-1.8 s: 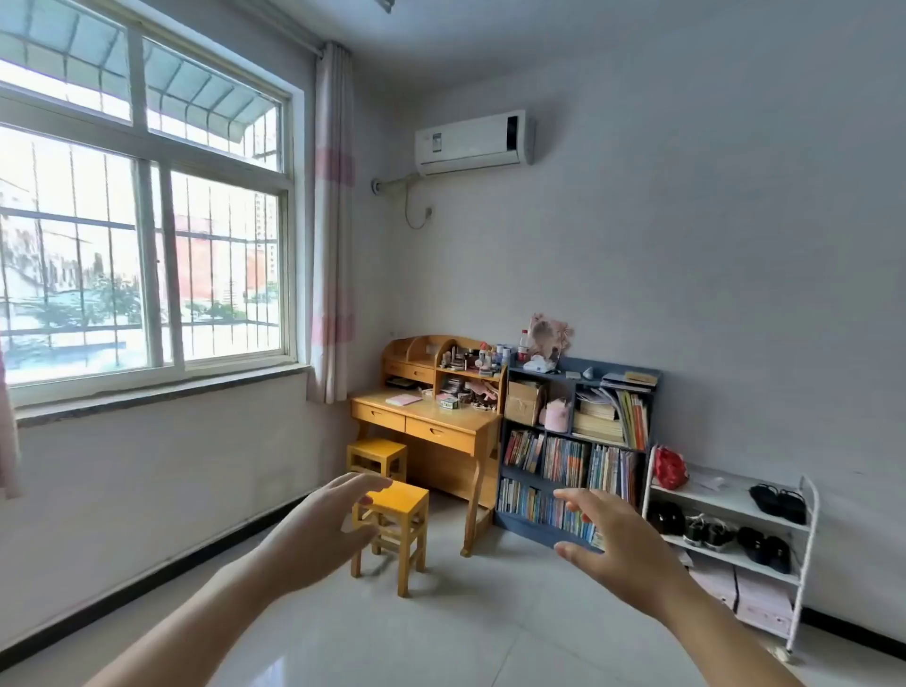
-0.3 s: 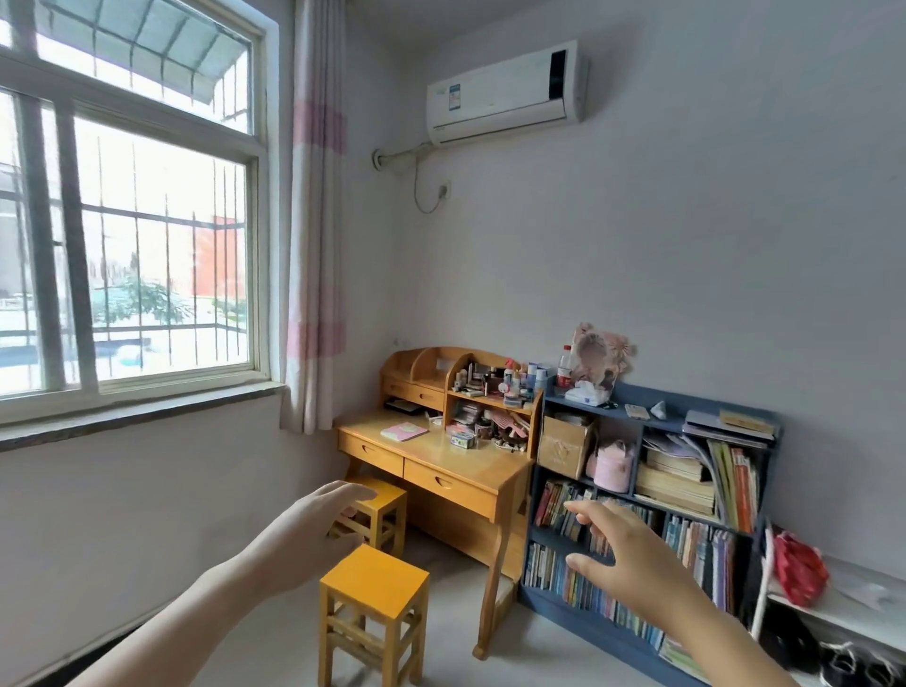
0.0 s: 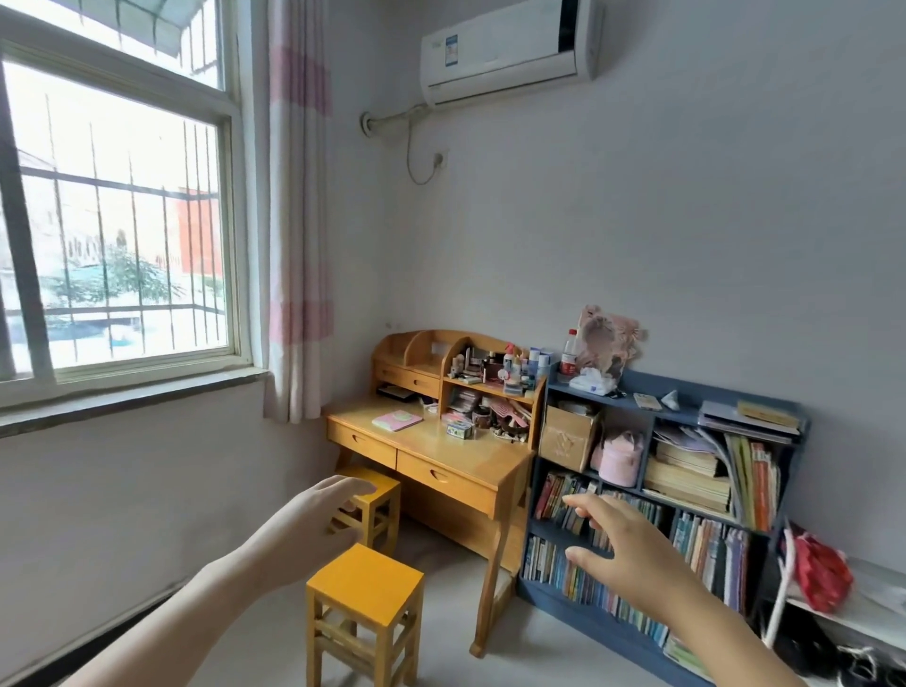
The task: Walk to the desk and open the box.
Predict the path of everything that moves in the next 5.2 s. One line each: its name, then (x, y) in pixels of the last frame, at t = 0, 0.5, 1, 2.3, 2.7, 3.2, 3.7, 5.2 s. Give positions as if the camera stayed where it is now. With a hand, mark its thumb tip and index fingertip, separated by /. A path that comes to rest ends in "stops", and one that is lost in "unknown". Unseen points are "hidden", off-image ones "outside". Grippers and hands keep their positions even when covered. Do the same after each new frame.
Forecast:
left hand: (363, 523)/(380, 481) (414, 441)/(422, 412) (416, 402)/(425, 381) (441, 359)/(447, 348) (449, 356)/(454, 346) (451, 359)/(457, 351) (448, 370)/(454, 363) (442, 426)/(451, 418)
right hand: (565, 543)/(561, 493) (541, 445)/(537, 416) (519, 411)/(516, 390) (501, 364)/(500, 351) (502, 365)/(500, 351) (491, 368)/(492, 357) (479, 377)/(480, 366) (462, 436)/(466, 425)

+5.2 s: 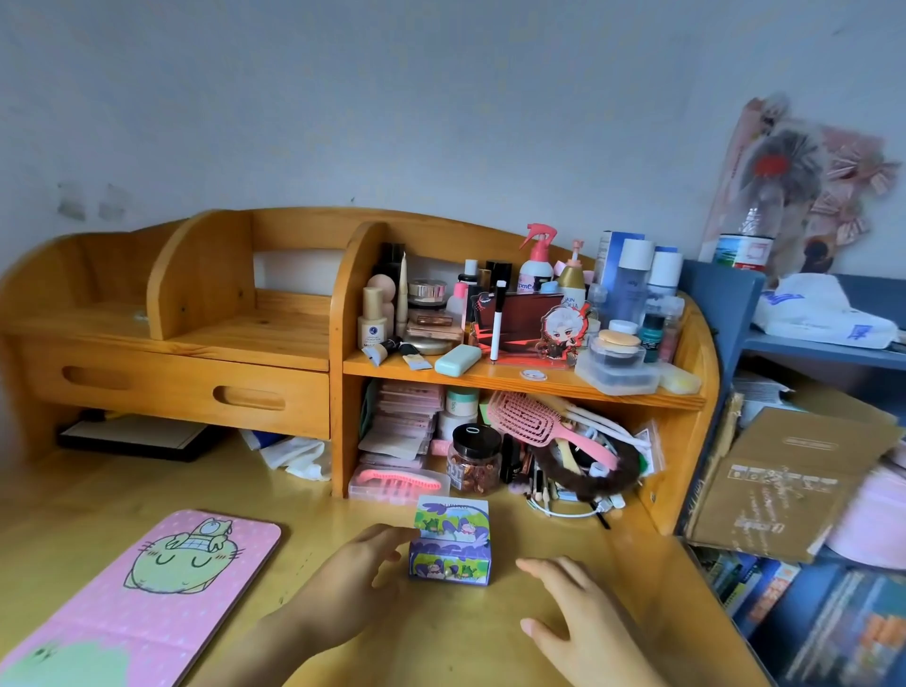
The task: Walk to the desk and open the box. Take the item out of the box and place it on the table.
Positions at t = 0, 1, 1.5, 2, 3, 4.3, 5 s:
purple cartoon drawer box: (452, 540) (455, 540) (458, 543) (458, 542) (466, 559) (466, 567) (466, 569)
left hand: (401, 572)/(426, 526) (426, 567)/(447, 518) (445, 580)/(461, 515) (446, 581)/(462, 519) stops
right hand: (520, 614)/(511, 549) (485, 615)/(484, 575) (463, 594)/(478, 583) (468, 596)/(483, 589) (494, 621)/(509, 618) (481, 567)/(499, 581) (464, 580)/(484, 586)

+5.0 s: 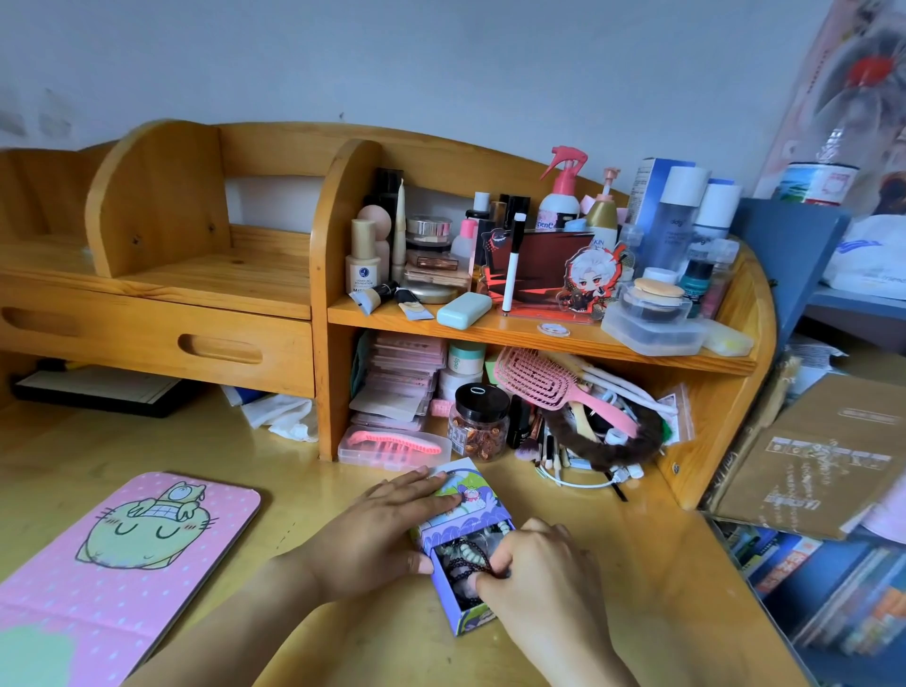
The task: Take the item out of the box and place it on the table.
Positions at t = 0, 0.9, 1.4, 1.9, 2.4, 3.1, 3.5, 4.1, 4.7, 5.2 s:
dark red bead bracelet: (466, 578) (481, 553) (562, 514) (561, 536) (565, 533) (574, 540) stops
left hand: (439, 563)/(464, 497) (440, 562)/(463, 501) (431, 555)/(458, 500) (426, 552)/(456, 496) (422, 545)/(452, 497) stops
right hand: (467, 564)/(489, 571) (482, 529)/(499, 553) (565, 497)/(572, 515) (560, 520)/(563, 535) (563, 525)/(563, 526) (571, 520)/(568, 492) (512, 542)/(496, 524) (475, 574)/(466, 573) (474, 546)/(466, 550) (488, 518)/(480, 525)

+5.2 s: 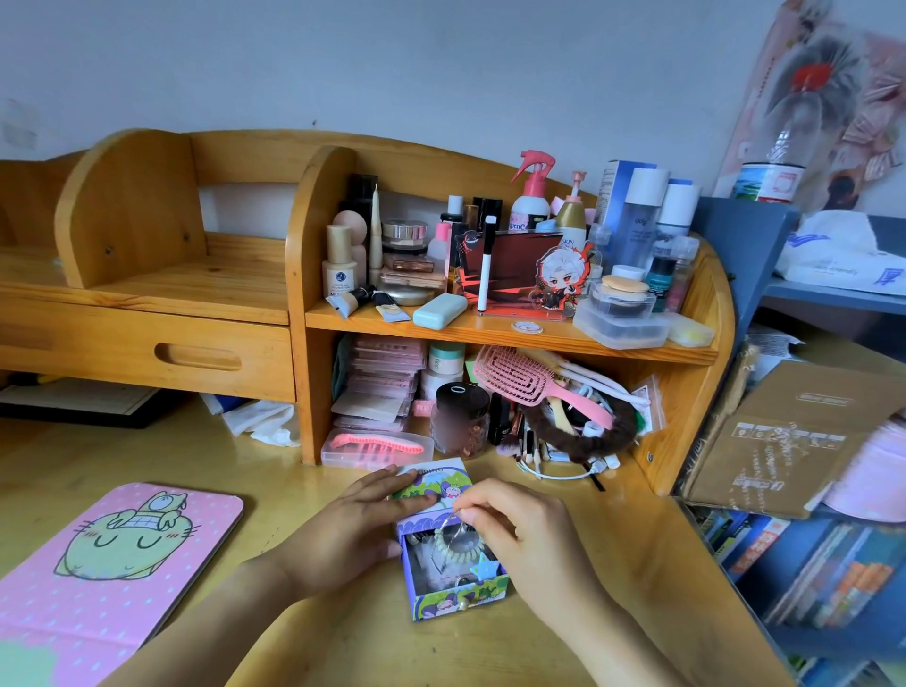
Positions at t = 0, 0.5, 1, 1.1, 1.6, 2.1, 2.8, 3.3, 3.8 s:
thin silver bangle: (456, 538) (511, 529) (602, 529) (600, 530) (595, 531) (590, 535) (595, 535) stops
right hand: (467, 510)/(459, 517) (530, 499)/(518, 496) (619, 510)/(606, 506) (621, 515)/(609, 511) (611, 517)/(601, 508) (609, 521)/(599, 513) (534, 521)/(530, 496) (483, 553)/(487, 542) (474, 551)/(485, 544)

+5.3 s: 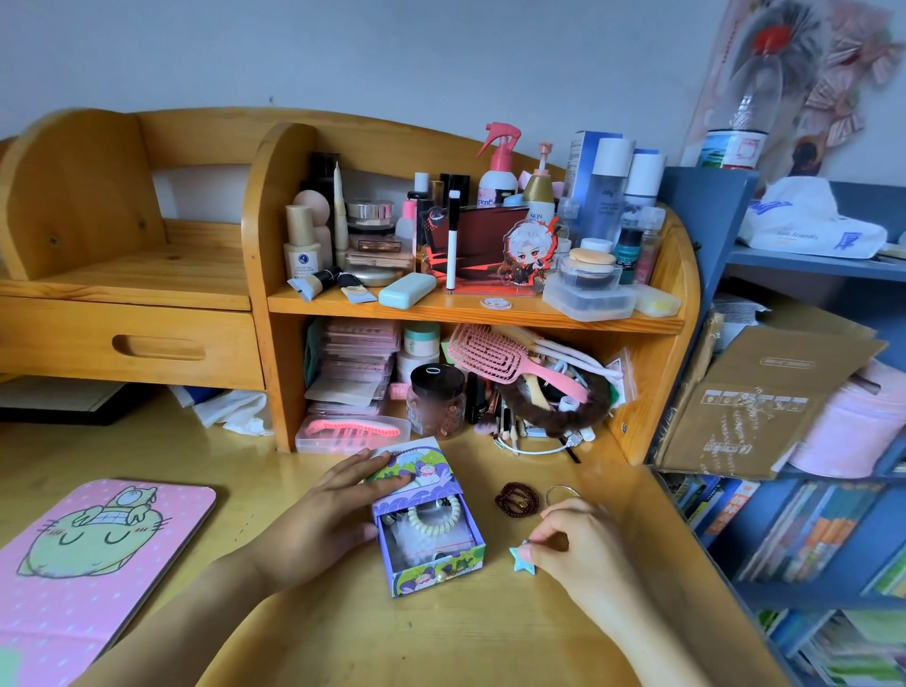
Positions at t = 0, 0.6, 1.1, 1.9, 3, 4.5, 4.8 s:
small silver ring: hidden hidden hidden hidden (438, 551) (576, 562) (577, 562)
right hand: (516, 547)/(527, 547) (514, 547)/(529, 550) (466, 528)/(462, 525) (440, 544)/(437, 546) (456, 533)/(431, 544) (582, 559)/(569, 563) (582, 557)/(573, 563)

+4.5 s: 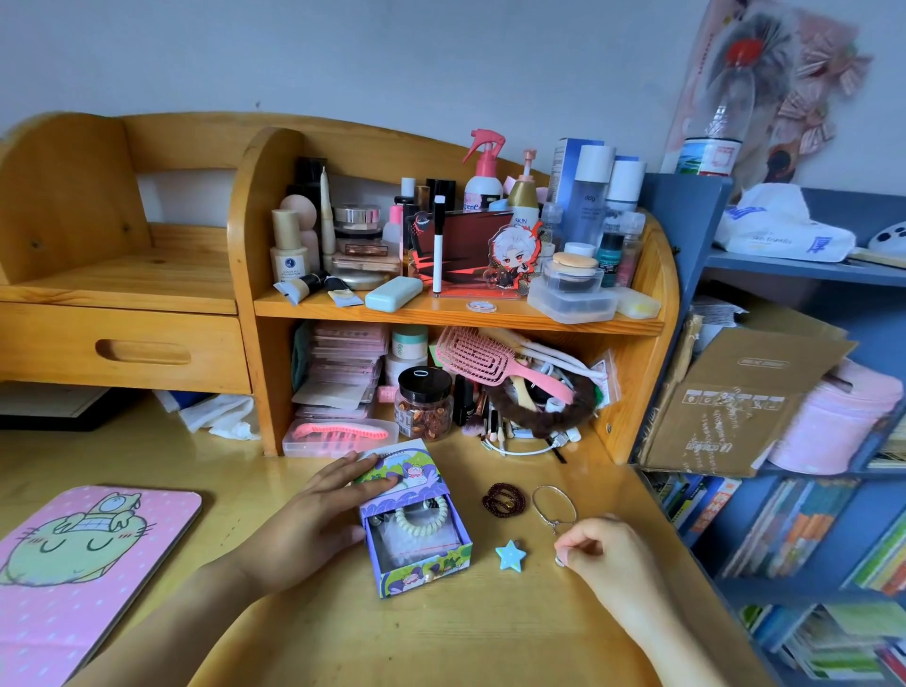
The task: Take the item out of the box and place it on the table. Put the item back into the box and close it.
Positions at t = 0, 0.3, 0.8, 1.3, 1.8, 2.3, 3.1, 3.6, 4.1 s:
light blue star clip: (510, 555) (510, 555) (510, 555) (510, 555) (510, 555) (509, 557) (451, 512) (407, 532) (406, 539)
right hand: (567, 557)/(554, 561) (568, 555)/(558, 561) (578, 538)/(562, 541) (545, 553)/(541, 546) (506, 574)/(510, 540) (508, 569)/(514, 552) (445, 525)/(456, 507) (402, 546)/(407, 515) (402, 551)/(402, 515)

